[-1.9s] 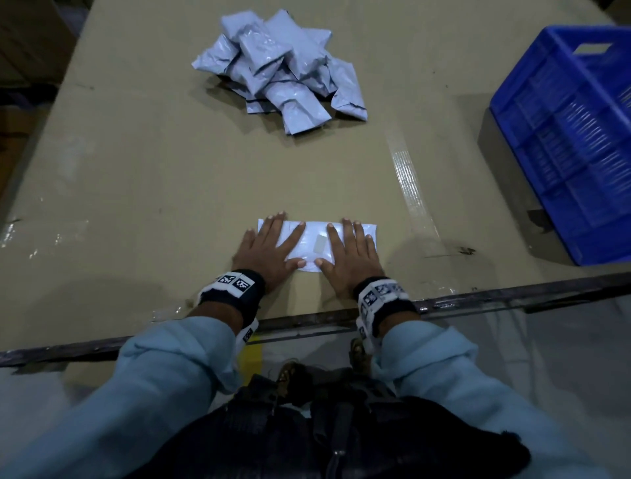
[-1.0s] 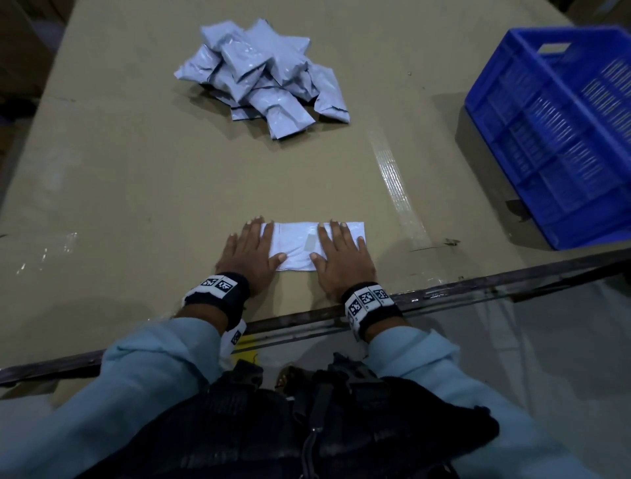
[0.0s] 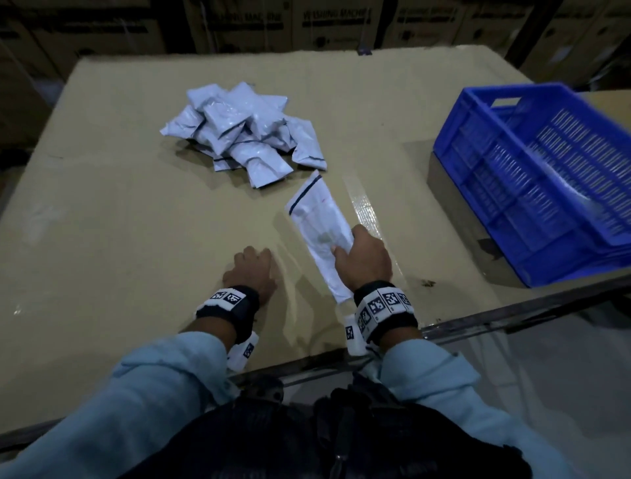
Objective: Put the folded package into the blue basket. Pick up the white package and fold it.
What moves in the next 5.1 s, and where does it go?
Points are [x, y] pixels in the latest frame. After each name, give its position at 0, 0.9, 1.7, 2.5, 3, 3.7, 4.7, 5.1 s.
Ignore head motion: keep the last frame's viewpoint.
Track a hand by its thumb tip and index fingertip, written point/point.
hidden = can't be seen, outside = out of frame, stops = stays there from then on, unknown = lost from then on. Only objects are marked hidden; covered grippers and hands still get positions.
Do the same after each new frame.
white package with dark edge strip: [323, 235] [542, 88] [572, 156] [558, 167] [561, 153] hidden hidden hidden
left hand: [275, 278]/[263, 255] [415, 231]/[395, 213] [407, 254]/[393, 202] [409, 253]/[394, 202] [403, 252]/[382, 209] [344, 199]/[322, 187] [203, 267]/[192, 230] [203, 265]/[191, 227]
right hand: [338, 246]/[351, 248] [551, 120]/[561, 109] [596, 172]/[599, 175] [563, 180]/[568, 183] [565, 156]/[567, 154] [467, 107]/[465, 108] [251, 188]/[267, 145] [264, 190]/[265, 163]

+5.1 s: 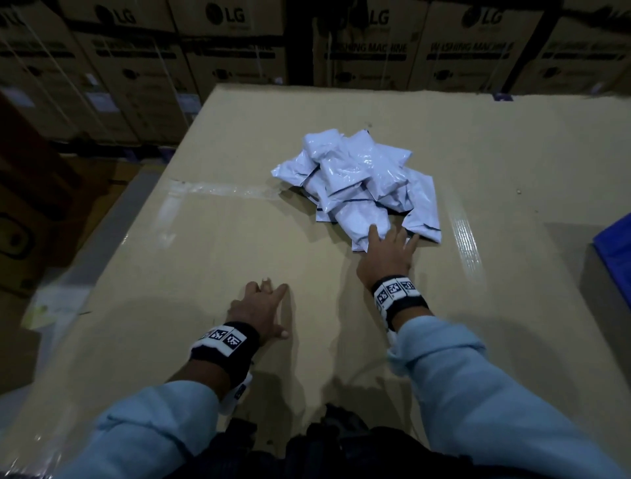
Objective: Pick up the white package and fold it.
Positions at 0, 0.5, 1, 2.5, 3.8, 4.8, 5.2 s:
white plastic package: [364, 223] [352, 290] [374, 371] [382, 422] [380, 420] [364, 416] [398, 425]
left hand: [286, 332]/[283, 283] [307, 316]/[291, 276] [348, 383]/[350, 342] [367, 431]/[364, 386] [358, 423]/[340, 375] [362, 449]/[325, 365] [362, 410]/[335, 367]
right hand: [367, 259]/[375, 227] [385, 342]/[377, 304] [436, 426]/[401, 386] [389, 454]/[392, 405] [407, 445]/[422, 399] [382, 452]/[407, 388] [421, 441]/[439, 436]

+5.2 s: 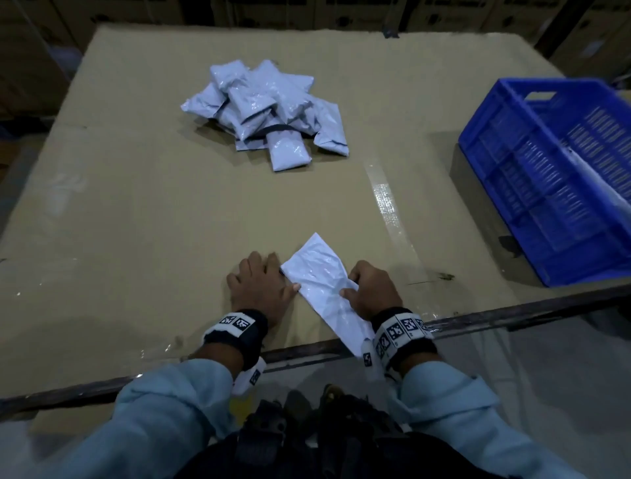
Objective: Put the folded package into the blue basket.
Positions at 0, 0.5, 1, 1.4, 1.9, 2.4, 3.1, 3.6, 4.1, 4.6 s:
white plastic package: [326, 289] [426, 203] [556, 121] outside [630, 134] [587, 169] [584, 167] [596, 154] hidden hidden
left hand: [296, 284]/[271, 260] [356, 243]/[332, 218] [404, 235]/[397, 198] [406, 211]/[389, 181] [408, 183]/[373, 183] [404, 211]/[389, 182] [403, 236]/[401, 183] [404, 235]/[394, 189] [374, 237]/[367, 199] [266, 241]/[256, 209]
right hand: [342, 290]/[354, 282] [438, 209]/[456, 213] [566, 124]/[581, 128] outside outside [594, 182]/[596, 178] [599, 181]/[593, 181] [602, 146]/[598, 142] [536, 101]/[531, 95] [357, 157]/[355, 151]

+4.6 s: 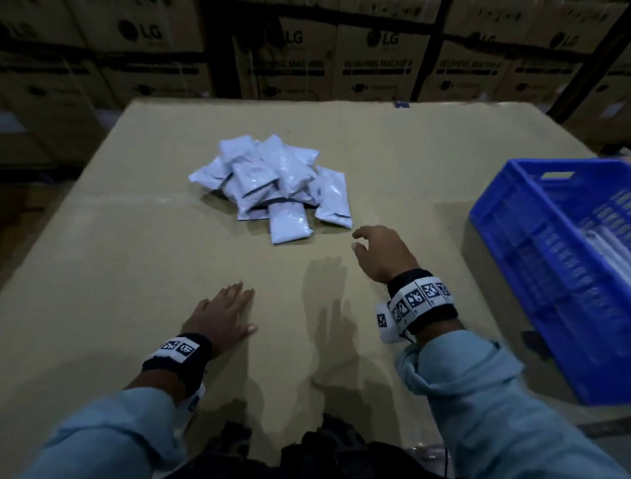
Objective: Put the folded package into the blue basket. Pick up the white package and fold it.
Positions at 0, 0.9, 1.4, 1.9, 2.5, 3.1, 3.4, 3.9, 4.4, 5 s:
glossy white plastic package: [285, 165] [284, 162] [294, 181] [315, 263] [304, 350] [297, 350] stops
left hand: [255, 325]/[249, 287] [231, 318]/[210, 262] [232, 318]/[211, 263] [230, 311]/[212, 280] [279, 347]/[271, 317] [280, 362]/[287, 330] [281, 361]/[288, 331] [283, 362]/[288, 330] [288, 360]/[274, 318] [291, 367]/[285, 321]
right hand: [355, 243]/[355, 235] [280, 197]/[285, 177] [295, 209]/[298, 201] [344, 296]/[344, 287] [347, 386]/[341, 382] [311, 368]/[313, 336] [312, 369]/[312, 338] [310, 370]/[313, 335] [302, 361]/[315, 328] [303, 364]/[314, 331]

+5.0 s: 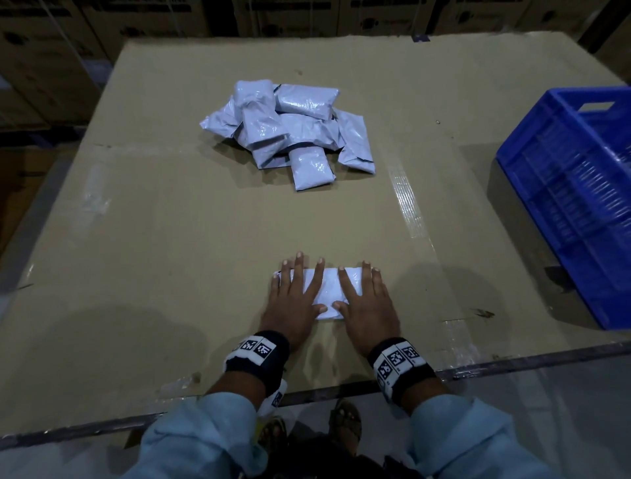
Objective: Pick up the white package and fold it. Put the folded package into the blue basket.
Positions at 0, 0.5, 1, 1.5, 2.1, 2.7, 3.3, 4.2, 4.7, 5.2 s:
glossy white plastic package: [328, 292] [324, 292] [323, 293] [330, 294] [331, 292] [328, 292] [352, 286] outside outside outside
left hand: [325, 305]/[317, 262] [319, 298]/[298, 265] [315, 298]/[294, 262] [310, 307]/[318, 273] [313, 291]/[292, 271] [314, 294]/[306, 261] [326, 276]/[301, 252] [473, 240]/[440, 225] [470, 259]/[438, 215] [467, 261]/[439, 215]
right hand: [337, 302]/[344, 272] [340, 296]/[353, 265] [338, 298]/[354, 265] [342, 303]/[348, 269] [352, 293]/[362, 264] [342, 298]/[333, 268] [359, 299]/[380, 286] outside outside outside

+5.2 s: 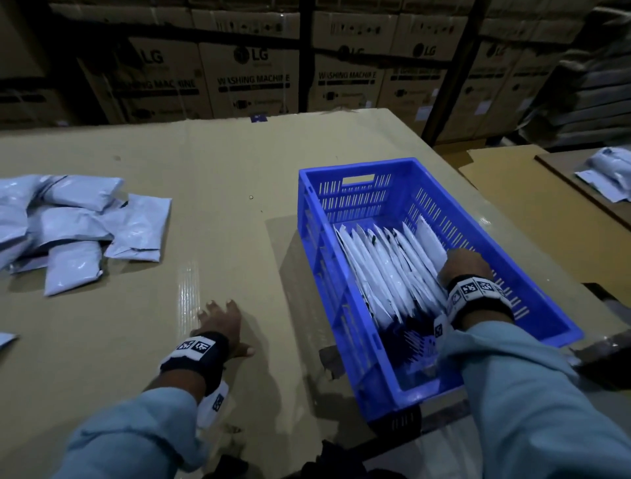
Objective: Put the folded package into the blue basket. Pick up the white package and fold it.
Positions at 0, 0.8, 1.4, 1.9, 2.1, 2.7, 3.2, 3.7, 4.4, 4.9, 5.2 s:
glossy white plastic package: [433, 248] [421, 247] [411, 236] hidden hidden hidden hidden hidden hidden hidden hidden
flat white package: [5, 339] [5, 339] [5, 339] [5, 339] [5, 339] [5, 339] [5, 339] [5, 339] outside [69, 382] [94, 404]
left hand: [252, 351]/[226, 300] [251, 351]/[227, 302] [216, 362]/[207, 314] [140, 384]/[140, 337] [112, 405]/[117, 354] outside/[23, 439] outside outside outside outside [4, 462]/[28, 414]
right hand: [448, 274]/[451, 270] [439, 268]/[437, 273] [409, 244]/[417, 234] [292, 214]/[304, 201] [212, 251]/[226, 239] [37, 395]/[54, 378] outside/[1, 403] outside outside [54, 443]/[37, 419] [32, 461]/[47, 433]

